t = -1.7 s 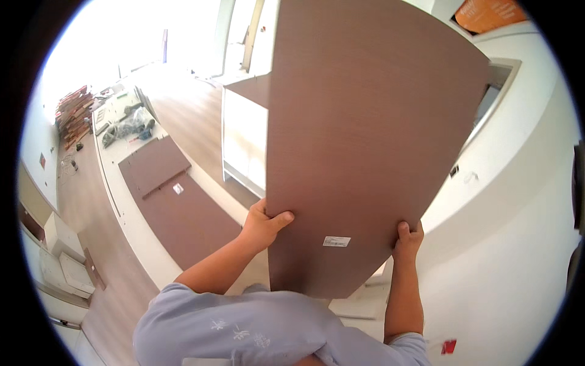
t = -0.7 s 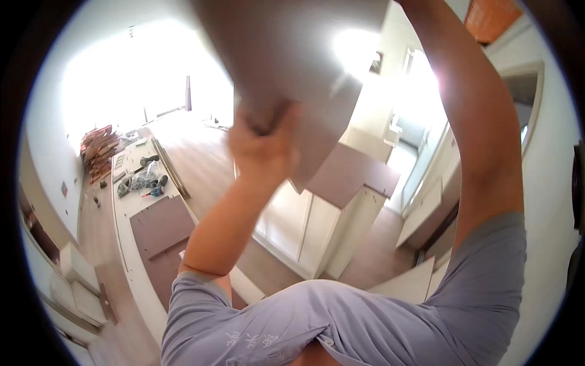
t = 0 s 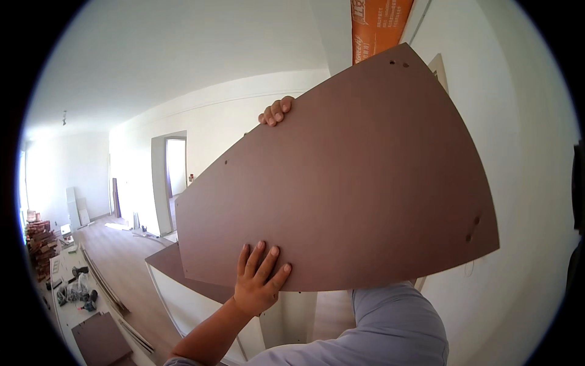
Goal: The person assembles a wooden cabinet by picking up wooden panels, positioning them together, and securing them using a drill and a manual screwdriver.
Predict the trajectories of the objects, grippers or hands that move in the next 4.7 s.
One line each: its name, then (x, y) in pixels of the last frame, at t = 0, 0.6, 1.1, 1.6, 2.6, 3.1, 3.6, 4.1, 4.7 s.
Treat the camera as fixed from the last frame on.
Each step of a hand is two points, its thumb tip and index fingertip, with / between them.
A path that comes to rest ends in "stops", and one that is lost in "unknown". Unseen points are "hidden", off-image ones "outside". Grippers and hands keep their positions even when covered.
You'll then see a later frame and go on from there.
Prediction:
large brown wooden panel: (338, 183) (298, 182) (253, 192) (249, 180) (256, 148) (248, 120) (229, 126) (242, 161) (256, 195)
left hand: (279, 274)/(290, 265) (285, 257)/(293, 246) (276, 250)/(276, 235) (273, 224)/(273, 206) (204, 185)/(188, 164) (189, 165)/(190, 165) (200, 173)/(209, 176) (203, 183)/(216, 182) (226, 213)/(238, 214)
right hand: (304, 107)/(290, 112) (306, 100)/(294, 111) (281, 103)/(275, 110) (304, 175)/(279, 164) (290, 181)/(299, 166) (282, 119)/(296, 109) (274, 158)/(289, 152) (294, 149)/(313, 140) (359, 199)/(365, 201)

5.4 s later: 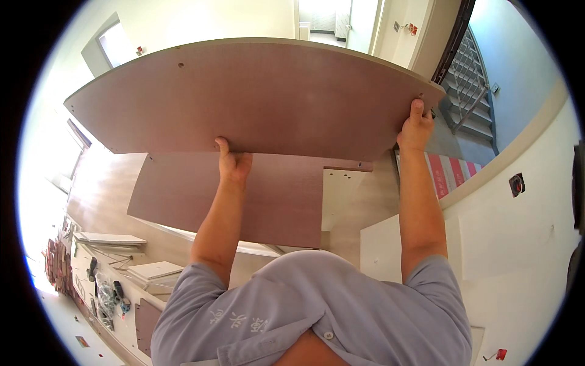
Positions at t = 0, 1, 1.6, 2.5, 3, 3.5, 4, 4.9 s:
large brown wooden panel: (265, 101) (245, 111) (251, 110) (250, 110) (234, 119) (252, 122) stops
left hand: (215, 137)/(230, 126) (228, 137)/(242, 133) (230, 138)/(244, 131) (234, 138)/(252, 135) (219, 208)/(215, 207) (224, 224)/(224, 219) (235, 226)/(233, 222) (200, 329)/(204, 325)
right hand: (418, 100)/(417, 94) (415, 101)/(415, 98) (411, 97)/(413, 95) (412, 97)/(416, 95) (406, 100)/(409, 99) (387, 177)/(388, 174) (321, 203)/(320, 200) (182, 184)/(178, 178)

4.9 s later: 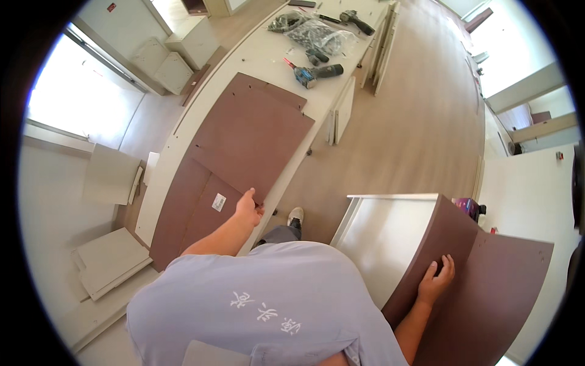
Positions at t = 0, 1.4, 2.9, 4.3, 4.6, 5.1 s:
small square brown panel: (251, 135) (468, 126) (542, 229) (434, 239) (421, 247) (416, 250)
left hand: (253, 189)/(257, 194) (434, 96)/(431, 100) (535, 171)/(532, 194) (468, 213)/(464, 209) (479, 212)/(478, 214) (481, 224)/(481, 222)
right hand: (435, 268)/(444, 261) (451, 211)/(457, 212) (505, 140)/(508, 170) (414, 188)/(410, 187) (406, 196)/(403, 188) (365, 124)/(367, 126)

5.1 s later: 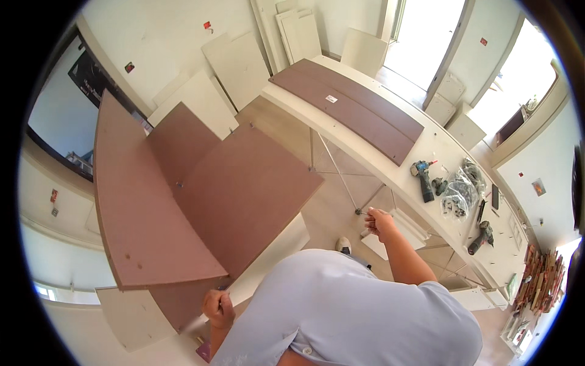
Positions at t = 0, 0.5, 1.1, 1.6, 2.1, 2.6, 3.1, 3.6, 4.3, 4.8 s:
long brown grooved panel: (347, 105) (354, 101) (352, 100) (347, 106) (344, 109) (346, 113) (368, 139) (391, 190) (469, 238) (526, 186)
left hand: (227, 295)/(229, 297) (293, 259)/(293, 262) (310, 251)/(307, 256) (317, 239)/(314, 244) (311, 247)/(309, 251) (308, 242)/(306, 247) (312, 242)/(312, 241) (351, 223)/(353, 225) (406, 219)/(407, 210) (458, 191)/(457, 165)
right hand: (369, 207)/(367, 213) (387, 162)/(390, 162) (379, 162)/(379, 160) (347, 179)/(346, 172) (365, 188)/(362, 192) (366, 173)/(364, 174) (405, 205)/(401, 203) (438, 276)/(432, 270) (475, 320)/(479, 307) (505, 298)/(506, 285)

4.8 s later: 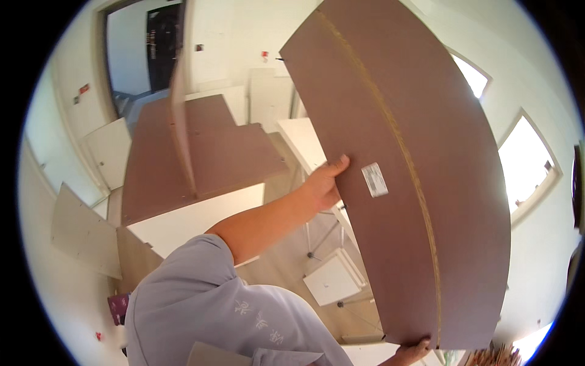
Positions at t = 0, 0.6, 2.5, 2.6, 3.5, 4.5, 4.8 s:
long brown grooved panel: (411, 174) (402, 114) (372, 149) (364, 149) (346, 95) (360, 113) (352, 117)
left hand: (343, 151)/(356, 155) (300, 95)/(316, 92) (317, 116)/(331, 121) (315, 114)/(329, 119) (297, 81)/(315, 86) (244, 68)/(241, 61) (252, 72)/(252, 48)
right hand: (427, 336)/(431, 329) (448, 318)/(453, 307) (425, 299)/(442, 301) (426, 297)/(443, 303) (463, 264)/(484, 271) (443, 263)/(463, 267) (429, 254)/(448, 257)

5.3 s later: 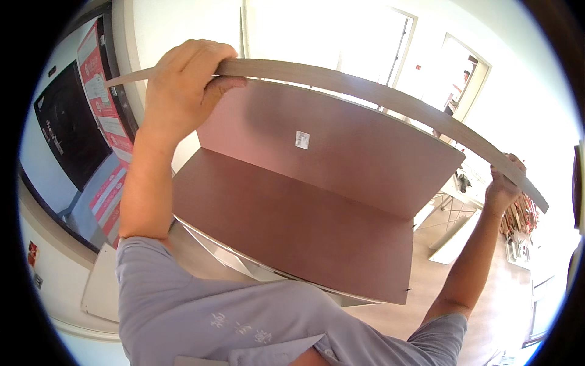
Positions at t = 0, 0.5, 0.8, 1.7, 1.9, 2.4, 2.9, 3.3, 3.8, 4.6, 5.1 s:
small square brown panel: hidden hidden hidden (406, 176) (413, 186) (452, 207) (478, 235) (468, 238) (463, 235) (444, 236) (447, 235)
long brown grooved panel: (343, 84) (423, 144) (436, 184) (374, 204) (375, 208) (376, 189) (380, 186) (382, 187) (384, 189) (391, 191) (403, 205)
left hand: (234, 78)/(232, 52) (318, 127)/(344, 103) (325, 181)/(369, 155) (328, 242)/(342, 226) (323, 250)/(336, 234) (315, 234)/(336, 218) (318, 229)/(339, 210) (317, 233)/(338, 216) (314, 235)/(338, 219) (319, 231)/(345, 213) (321, 238)/(362, 213)
right hand: (499, 163)/(508, 163) (483, 172)/(498, 167) (471, 194)/(485, 189) (401, 191)/(403, 193) (417, 195)/(413, 195) (461, 233)/(457, 229) (459, 284)/(460, 283) (447, 288)/(450, 291) (443, 290)/(448, 289) (426, 302)/(445, 284) (419, 303)/(440, 283)

